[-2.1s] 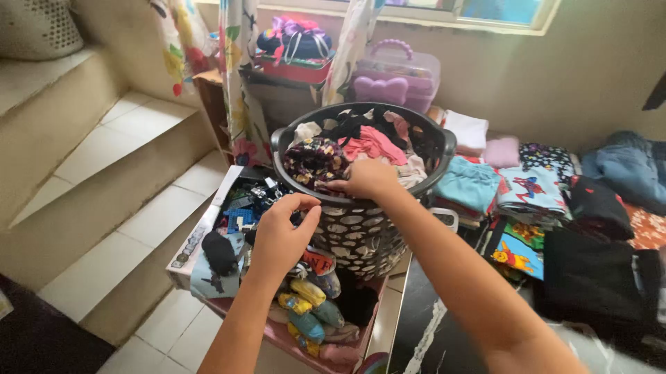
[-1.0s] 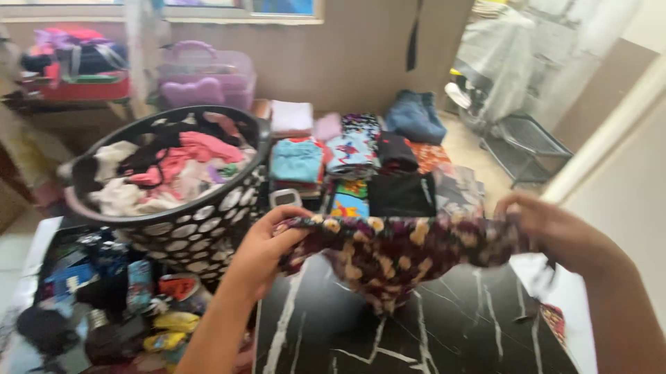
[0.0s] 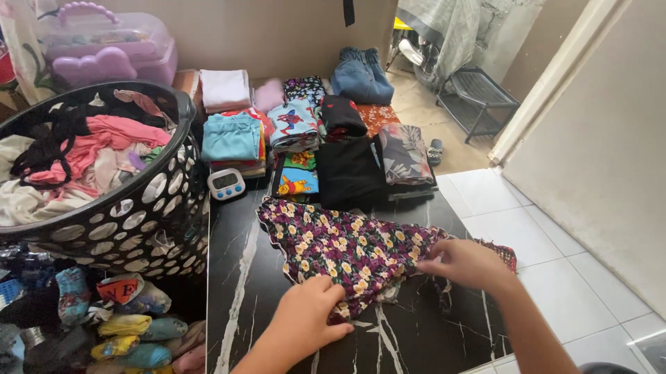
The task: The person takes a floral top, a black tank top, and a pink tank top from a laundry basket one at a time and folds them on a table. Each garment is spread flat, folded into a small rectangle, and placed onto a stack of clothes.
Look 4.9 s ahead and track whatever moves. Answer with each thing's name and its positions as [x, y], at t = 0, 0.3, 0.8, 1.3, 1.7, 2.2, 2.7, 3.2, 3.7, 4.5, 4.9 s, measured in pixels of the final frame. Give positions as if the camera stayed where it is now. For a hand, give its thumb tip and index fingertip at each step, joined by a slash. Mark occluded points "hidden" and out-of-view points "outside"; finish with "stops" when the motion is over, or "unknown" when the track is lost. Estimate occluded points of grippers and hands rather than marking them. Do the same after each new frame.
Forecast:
purple floral top: [352, 252] [351, 253] [378, 283] [353, 300] [350, 304] [349, 303] [349, 296] [358, 284] [352, 223] [362, 269] [365, 318]
left hand: [348, 325]/[337, 304] [333, 300]/[329, 293] [266, 260]/[279, 253] [252, 287]/[251, 274] [244, 282]/[245, 279] [244, 287]/[245, 280] [233, 287]/[232, 277] [235, 261]/[236, 255] [221, 171]/[220, 179] outside/[267, 373] outside
right hand: [423, 262]/[429, 259] [426, 234]/[422, 236] [486, 199]/[482, 211] [443, 244]/[446, 254] [395, 262]/[418, 264] [413, 246]/[422, 259] [442, 214]/[447, 217] [467, 202]/[457, 183] [476, 131]/[477, 128] [506, 335]/[498, 324] outside

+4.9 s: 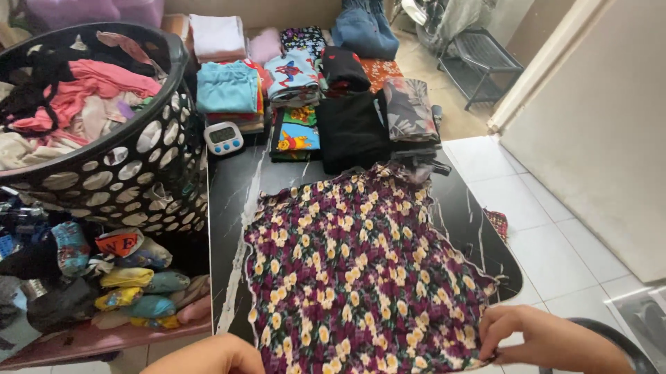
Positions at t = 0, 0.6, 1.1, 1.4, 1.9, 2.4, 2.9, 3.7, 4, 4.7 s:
left hand: outside [313, 253]/[296, 221] [304, 267]/[285, 224] [303, 267]/[285, 225] [302, 281]/[275, 226] [301, 284]/[274, 225] [274, 228]/[253, 210] [261, 188]/[252, 192] [253, 195]/[252, 191] [248, 194]/[256, 193]
right hand: [491, 362]/[482, 355] [451, 266]/[463, 256] [454, 288]/[448, 269] [481, 271]/[478, 268] [429, 201]/[430, 194] [492, 203]/[498, 190] [472, 195]/[466, 183] [433, 182]/[437, 184] [442, 215]/[445, 216] [419, 222]/[415, 215]

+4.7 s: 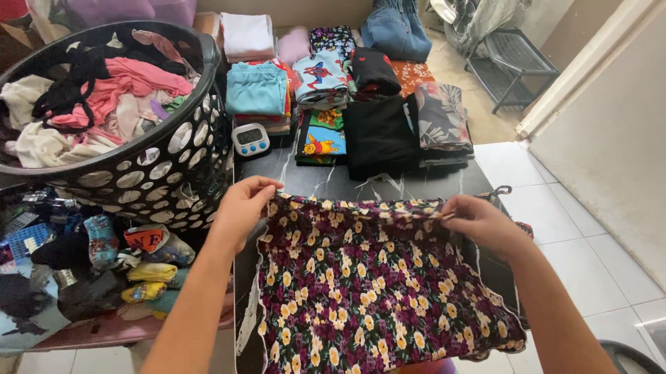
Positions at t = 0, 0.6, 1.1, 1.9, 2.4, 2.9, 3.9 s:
purple floral top: [373, 283] [375, 259] [393, 270] [361, 255] [358, 259] [357, 266] [351, 257]
left hand: [273, 189]/[281, 189] [255, 145]/[253, 156] [186, 174]/[196, 187] [274, 155]/[263, 145] [334, 232]/[319, 194] [298, 206]/[297, 183] [258, 168]/[261, 164]
right hand: [445, 227]/[441, 219] [497, 156]/[490, 147] [627, 179]/[627, 200] [424, 150]/[435, 138] [387, 226]/[396, 193] [415, 185]/[405, 174] [433, 157]/[423, 145]

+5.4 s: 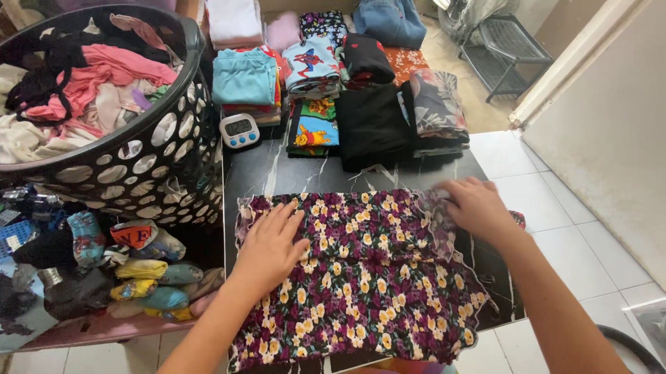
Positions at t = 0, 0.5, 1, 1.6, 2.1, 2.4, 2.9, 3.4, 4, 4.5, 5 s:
purple floral top: [356, 275] [355, 275] [352, 276] [352, 276] [351, 274] [357, 274] [359, 268] [360, 273] [353, 257] [347, 251] [341, 250]
left hand: [305, 241]/[298, 212] [312, 250]/[299, 210] [310, 251]/[298, 211] [311, 251]/[299, 210] [304, 233]/[288, 201] [295, 230]/[269, 198] outside/[278, 346] [259, 365]/[269, 345] [256, 243]/[259, 237] [256, 225]/[246, 219] [255, 223]/[241, 214]
right hand: [451, 206]/[437, 187] [498, 218]/[497, 197] [421, 252]/[436, 245] [437, 249]/[431, 242] [371, 230]/[383, 197] [392, 218]/[408, 187] [441, 348]/[449, 326] [472, 349]/[467, 338] [445, 211]/[435, 198] [431, 199]/[428, 191] [428, 199]/[424, 194]

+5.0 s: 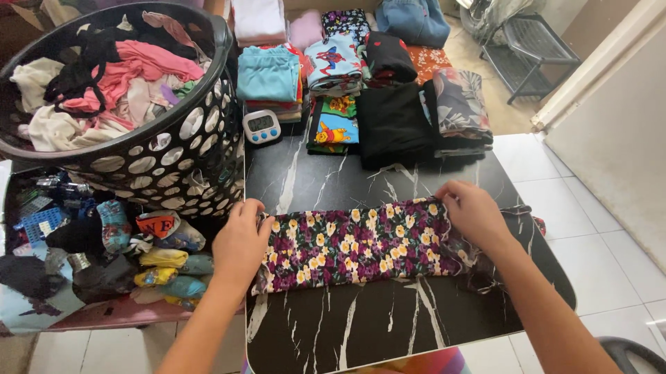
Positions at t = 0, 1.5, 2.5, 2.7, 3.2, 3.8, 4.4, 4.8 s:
purple floral top: [356, 247] [375, 245] [369, 245] [355, 253] [342, 252] [335, 252] stops
left hand: [272, 217]/[258, 207] [380, 262]/[351, 210] [437, 268]/[419, 221] [366, 229]/[363, 211] [329, 237]/[324, 220] [388, 243]/[387, 234] [402, 239]/[403, 209] [399, 259]/[390, 219]
right hand: [445, 199]/[441, 194] [492, 278]/[481, 210] [517, 201]/[498, 202] [422, 218]/[405, 217] [394, 208]/[383, 198] [405, 260]/[413, 261] [381, 293]/[380, 268] [421, 236]/[411, 226]

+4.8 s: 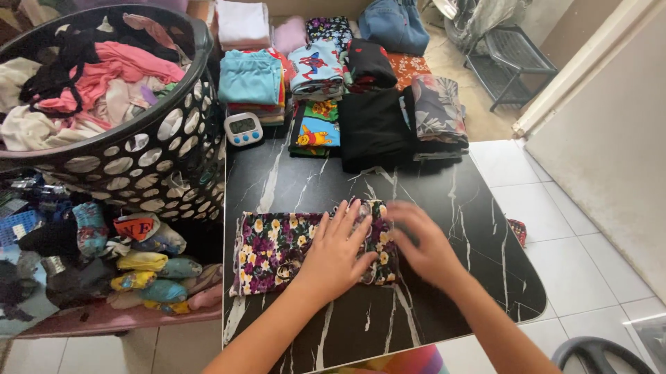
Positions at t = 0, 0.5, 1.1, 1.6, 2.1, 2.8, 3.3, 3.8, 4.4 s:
purple floral top: [314, 249] [317, 248] [340, 238] [338, 237] [346, 249] [347, 257] stops
left hand: [375, 255]/[367, 216] [314, 232]/[299, 232] [341, 226]/[332, 196] [339, 319]/[341, 278] [321, 321]/[332, 299] [331, 352]/[337, 310] [322, 258]/[326, 232] [352, 295]/[355, 286] [328, 346]/[349, 306]
right hand: [396, 233]/[386, 223] [377, 227]/[371, 216] [384, 254]/[380, 239] [377, 253]/[381, 243] [396, 322]/[372, 279] [349, 239]/[340, 237] [377, 276]/[348, 261] [374, 266]/[362, 251] [384, 359]/[360, 287]

